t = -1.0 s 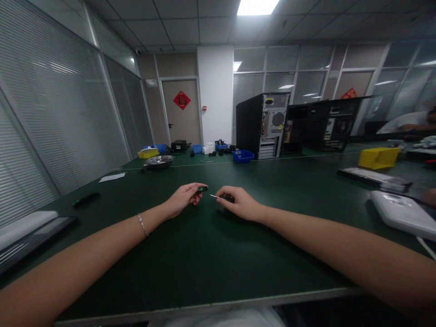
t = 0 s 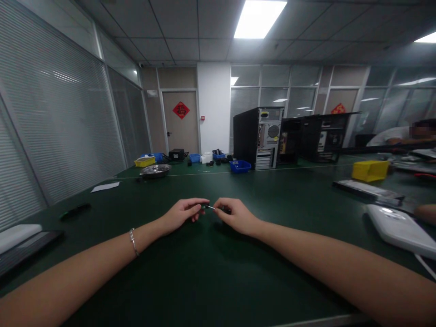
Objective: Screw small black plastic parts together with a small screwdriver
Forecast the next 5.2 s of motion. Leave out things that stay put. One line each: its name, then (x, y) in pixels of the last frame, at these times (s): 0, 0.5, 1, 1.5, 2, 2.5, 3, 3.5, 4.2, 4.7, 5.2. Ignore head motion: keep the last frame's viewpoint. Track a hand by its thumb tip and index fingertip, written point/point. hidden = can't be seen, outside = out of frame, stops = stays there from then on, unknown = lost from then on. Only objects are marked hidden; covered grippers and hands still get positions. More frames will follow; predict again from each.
small screwdriver: (220, 209) (219, 210) (219, 210) (219, 211) (222, 209) (218, 214) (211, 226) (217, 212) stops
small black plastic part: (203, 206) (203, 209) (203, 209) (203, 208) (199, 218) (195, 214) (194, 220) (206, 211) stops
left hand: (201, 207)/(209, 202) (201, 208)/(210, 205) (202, 209)/(210, 205) (201, 208)/(210, 206) (204, 211)/(203, 221) (204, 218)/(202, 217) (192, 235)/(199, 222) (206, 221)/(211, 206) (209, 224)/(211, 207) stops
right hand: (217, 212)/(214, 214) (216, 214)/(213, 215) (216, 213)/(213, 216) (215, 214)/(213, 216) (217, 211)/(214, 213) (213, 221)/(209, 217) (208, 244)/(204, 231) (213, 218)/(211, 208) (214, 217)/(210, 207) (215, 215)/(212, 204) (215, 216)/(212, 204)

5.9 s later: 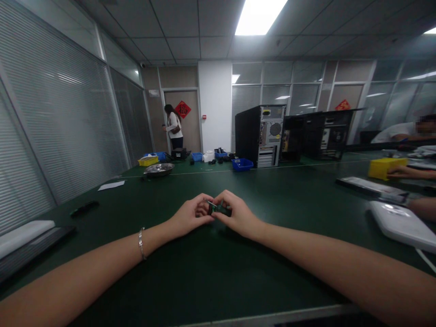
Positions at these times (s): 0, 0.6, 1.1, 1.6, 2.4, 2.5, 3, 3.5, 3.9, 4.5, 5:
small screwdriver: (221, 209) (218, 208) (217, 217) (217, 218) (222, 204) stops
small black plastic part: (211, 209) (209, 208) (146, 183) hidden hidden hidden hidden hidden hidden hidden hidden
small black plastic part: hidden hidden hidden (147, 182) (202, 201) (202, 201) (204, 202) (206, 203) (207, 205) (206, 203) (202, 203)
left hand: (214, 221)/(216, 204) (212, 209)/(214, 197) (149, 181)/(154, 182) (148, 181)/(151, 181) (206, 205)/(212, 202) (206, 207)/(211, 201) (207, 207)/(212, 203) (206, 208)/(213, 205) (208, 210)/(213, 206) (208, 209)/(212, 203) (205, 208)/(204, 202)
right hand: (216, 215)/(215, 207) (215, 214)/(210, 206) (216, 224)/(210, 220) (216, 225)/(210, 222) (219, 207)/(214, 201) (218, 208)/(213, 203) (219, 208)/(212, 204) (218, 209)/(213, 206) (218, 209)/(216, 210) stops

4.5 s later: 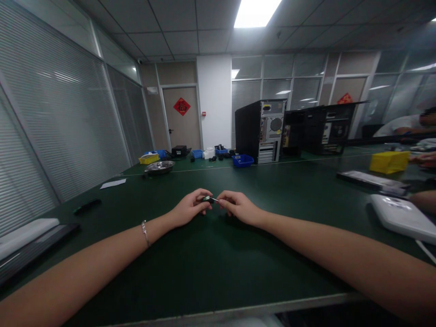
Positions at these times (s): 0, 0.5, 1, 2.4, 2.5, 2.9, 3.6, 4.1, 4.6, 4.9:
small black plastic part: (207, 199) (204, 199) (202, 195) (210, 202) (210, 201) (211, 202) (212, 207) (210, 202) (213, 206) (212, 206)
left hand: (210, 204)/(213, 199) (207, 203)/(205, 198) (204, 197)/(208, 190) (208, 203)/(216, 201) (208, 202)/(216, 201) (209, 205)/(211, 201) (211, 208)/(213, 209) (210, 203)/(214, 195) (213, 209)/(218, 204) (213, 214)/(218, 205)
right hand: (219, 202)/(217, 205) (219, 203)/(216, 205) (219, 204)/(216, 206) (219, 206)/(216, 209) (219, 205)/(217, 208) (219, 204)/(217, 202) (218, 211)/(215, 209) stops

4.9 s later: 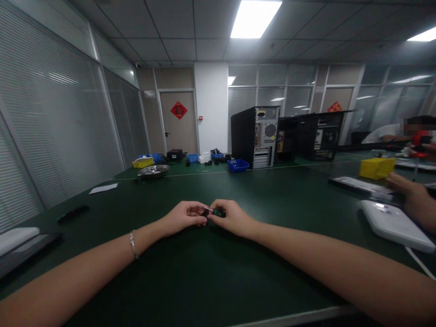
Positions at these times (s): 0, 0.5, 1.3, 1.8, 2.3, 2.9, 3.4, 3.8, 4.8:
small black plastic part: (205, 213) (149, 174) hidden hidden hidden hidden hidden hidden hidden
small black plastic part: hidden hidden (191, 197) (201, 203) (202, 206) (205, 209) (204, 210) (204, 210) (199, 205)
left hand: (206, 221)/(211, 212) (151, 180)/(153, 176) (192, 197)/(195, 196) (201, 207)/(207, 199) (201, 208)/(206, 202) (202, 210)/(209, 204) (201, 211)/(208, 206) (201, 210)/(207, 206) (199, 205)/(203, 199)

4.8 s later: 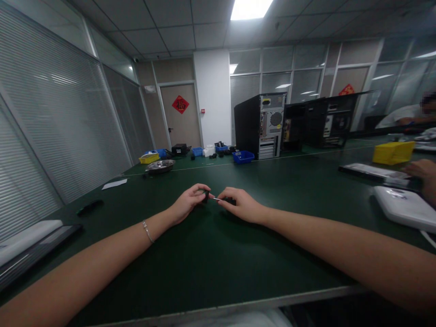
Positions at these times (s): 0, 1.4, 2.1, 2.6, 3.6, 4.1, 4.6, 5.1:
small black plastic part: (206, 195) (211, 199) (211, 201) (204, 202) (208, 209) (209, 206) (211, 203) (211, 202)
left hand: (206, 195)/(209, 190) (208, 198)/(211, 195) (207, 200)/(211, 196) (207, 196)/(209, 198) (211, 220)/(213, 207) (214, 216)/(214, 205) (212, 213)/(217, 198) (212, 209)/(216, 196)
right hand: (221, 204)/(217, 203) (221, 203)/(219, 203) (221, 205)/(217, 205) (221, 202)/(218, 202) (222, 203)/(219, 202) (221, 203)/(219, 203) (226, 218)/(220, 206) (227, 218)/(223, 212)

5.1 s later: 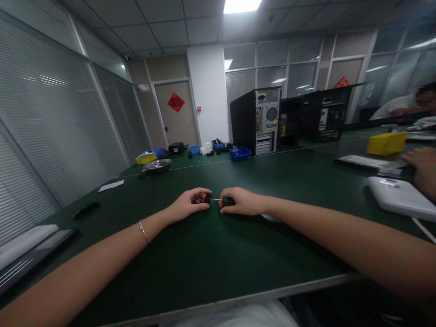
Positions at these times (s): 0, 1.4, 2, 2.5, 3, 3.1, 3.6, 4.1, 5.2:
small screwdriver: (224, 201) (225, 190) (224, 190) (223, 194) (222, 196) (222, 197) (221, 199) (224, 197) (222, 201)
small black plastic part: (207, 199) (209, 197) (212, 201) (213, 204) (212, 205) (213, 207) (212, 205) (186, 180) hidden
left hand: (209, 206)/(212, 193) (208, 206)/(213, 193) (208, 199)/(214, 199) (210, 201)/(218, 199) (209, 202)/(218, 201) (210, 202)/(218, 202) (210, 204)/(217, 201) (185, 180)/(186, 176) unknown
right hand: (223, 214)/(219, 208) (220, 198)/(218, 196) (218, 199)/(214, 194) (217, 205)/(212, 198) (219, 207)/(212, 200) (218, 207)/(211, 199) (217, 209)/(209, 203) (219, 204)/(210, 196) (220, 209)/(212, 207)

